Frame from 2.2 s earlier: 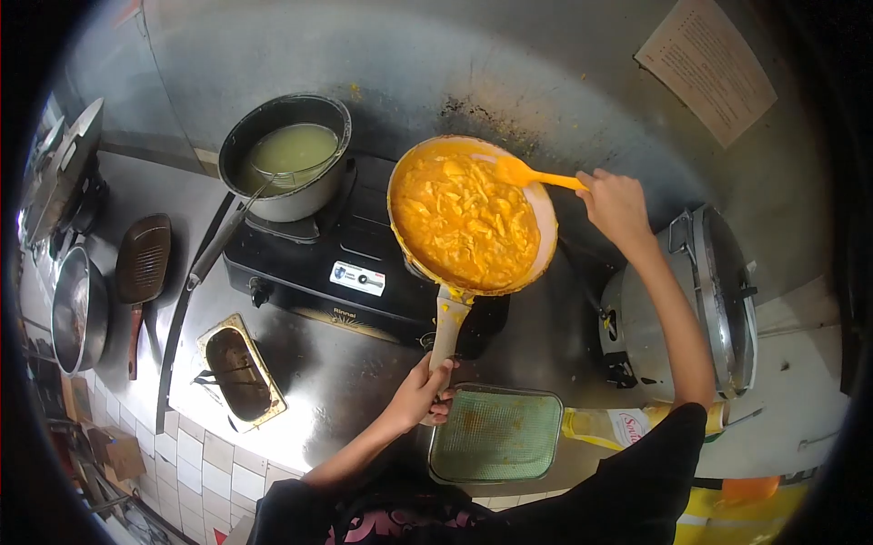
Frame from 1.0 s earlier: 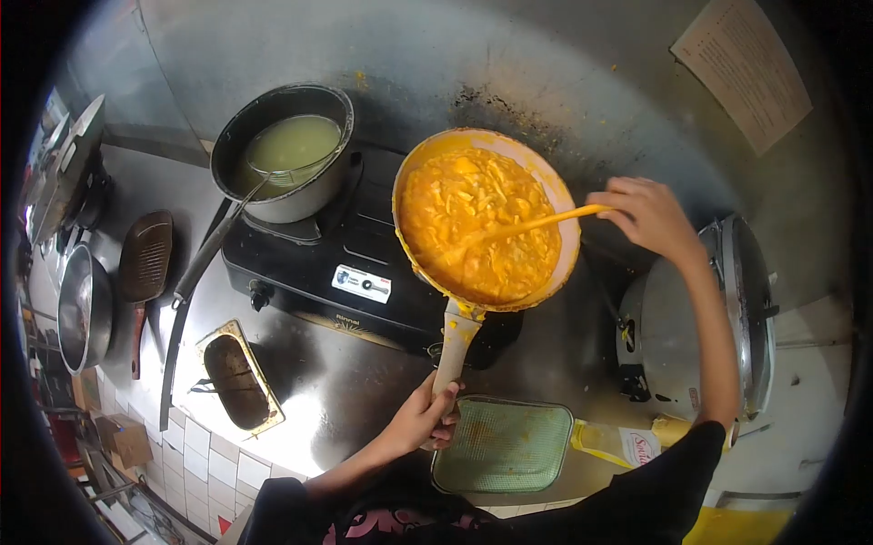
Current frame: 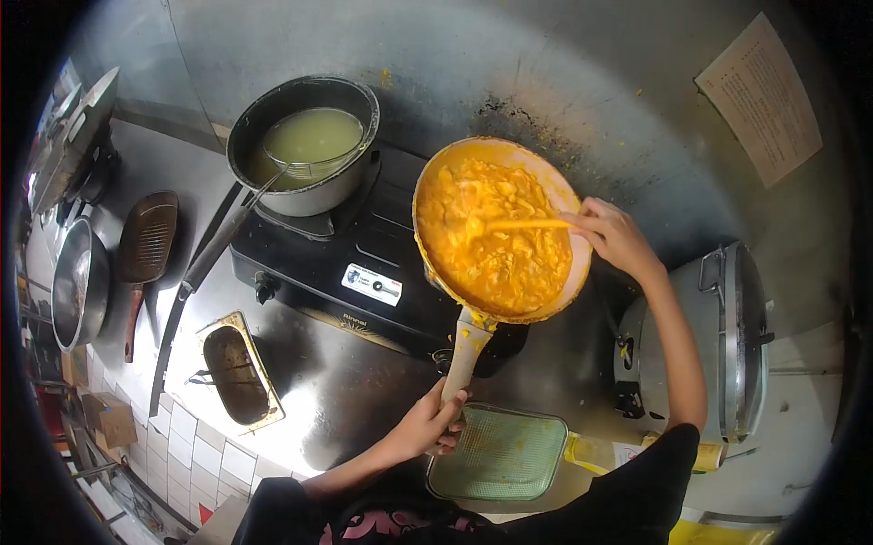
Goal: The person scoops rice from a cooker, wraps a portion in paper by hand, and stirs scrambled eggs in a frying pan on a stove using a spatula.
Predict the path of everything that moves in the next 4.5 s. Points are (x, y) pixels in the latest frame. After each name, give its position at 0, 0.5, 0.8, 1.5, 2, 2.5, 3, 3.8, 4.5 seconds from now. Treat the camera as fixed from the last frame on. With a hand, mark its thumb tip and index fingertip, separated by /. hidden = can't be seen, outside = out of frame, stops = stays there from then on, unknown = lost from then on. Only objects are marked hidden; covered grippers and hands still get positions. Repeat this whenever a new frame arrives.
orange spatula: (518, 223) (577, 221) (538, 198) (534, 219) (579, 286) (518, 221) (566, 307) (599, 282) (592, 215)
right hand: (578, 230)/(568, 215) (607, 229)/(616, 229) (567, 211)/(571, 201) (614, 246)/(606, 230) (639, 271)/(629, 264) (551, 239)/(553, 235) (629, 290)/(617, 283) (647, 261)/(639, 247) (646, 206)/(645, 212)

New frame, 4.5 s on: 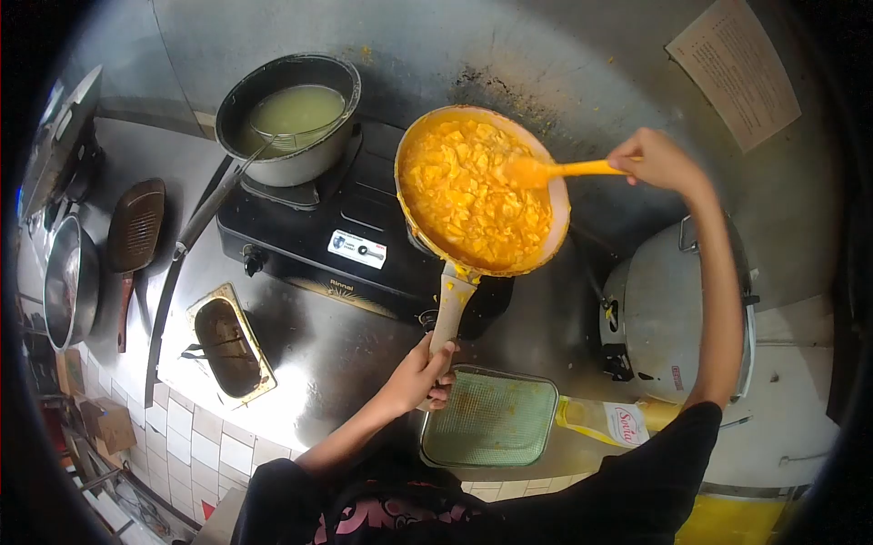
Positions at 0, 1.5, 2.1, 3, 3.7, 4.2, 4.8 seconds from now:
orange spatula: (566, 169) (520, 232) (450, 219) (496, 237) (541, 161) (542, 164) (542, 168)
right hand: (617, 158)/(618, 165) (583, 258)/(570, 237) (479, 255)/(478, 240) (529, 261)/(515, 244) (564, 169)/(569, 185) (522, 276)/(524, 278) (573, 168)/(572, 190)

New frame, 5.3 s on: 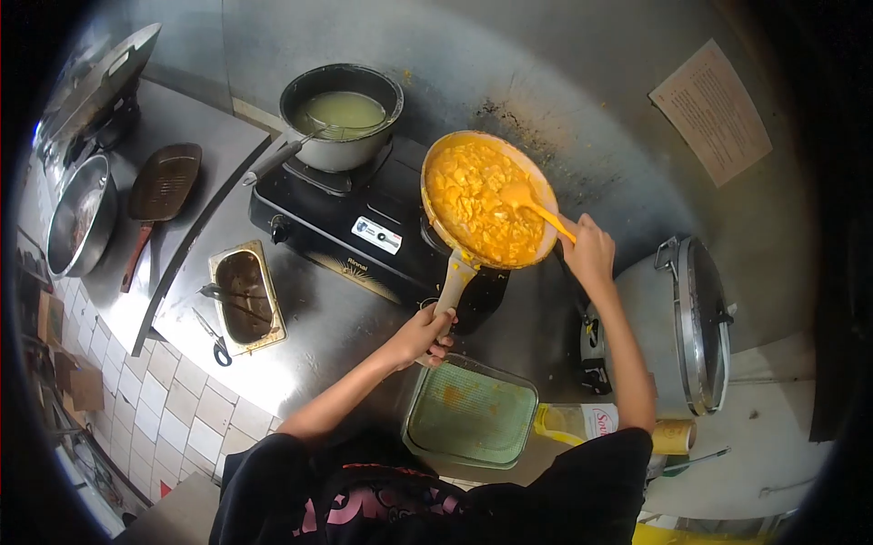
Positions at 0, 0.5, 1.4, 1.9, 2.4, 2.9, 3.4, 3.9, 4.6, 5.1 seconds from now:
orange spatula: (539, 210) (554, 223) (557, 217) (516, 218) (515, 222) (569, 239) (576, 262) (574, 265) (576, 243) (559, 276)
left hand: (455, 310)/(453, 321) (455, 309)/(453, 322) (455, 309)/(453, 321) (455, 310)/(453, 321) (454, 309)/(457, 320) (513, 361)/(514, 351) outside/(517, 533) outside/(526, 530) (434, 337)/(427, 329) (427, 320)/(435, 331)
right hand: (562, 237)/(558, 219) (579, 243)/(580, 236) (576, 240)/(576, 243) (539, 251)/(540, 248) (546, 254)/(548, 241) (603, 274)/(605, 265) (611, 290)/(612, 281) (606, 290)/(609, 282) (605, 291)/(600, 287) (569, 324)/(571, 320)

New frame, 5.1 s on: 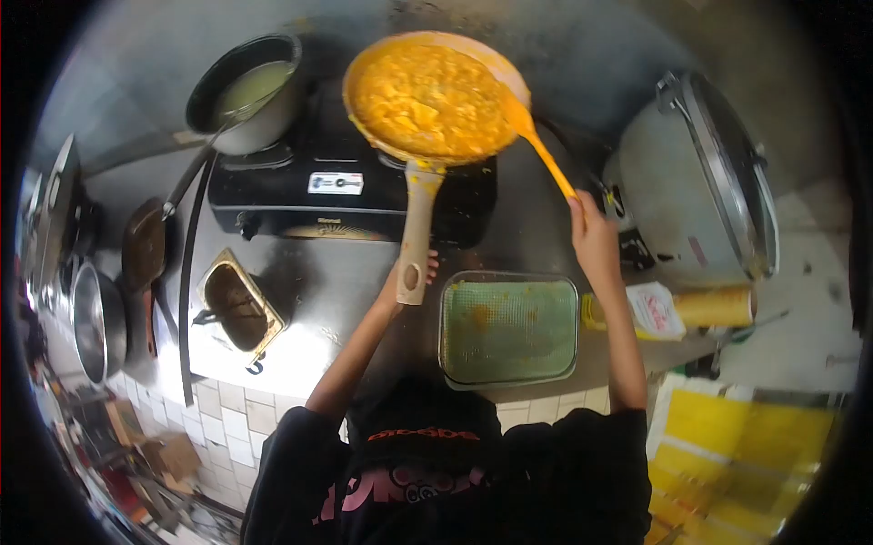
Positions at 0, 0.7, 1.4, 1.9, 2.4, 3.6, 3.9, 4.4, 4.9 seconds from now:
orange spatula: (540, 149) (531, 149) (529, 138) (480, 128) (429, 93) (446, 112) (466, 68) (451, 80) (478, 119)
right hand: (573, 202)/(575, 196) (561, 204)/(568, 206) (572, 175)/(569, 159) (513, 112)/(502, 109) (458, 100)/(468, 105) (481, 123)/(481, 126) (496, 61)/(510, 78) (487, 79)/(493, 71) (515, 98)/(523, 88)

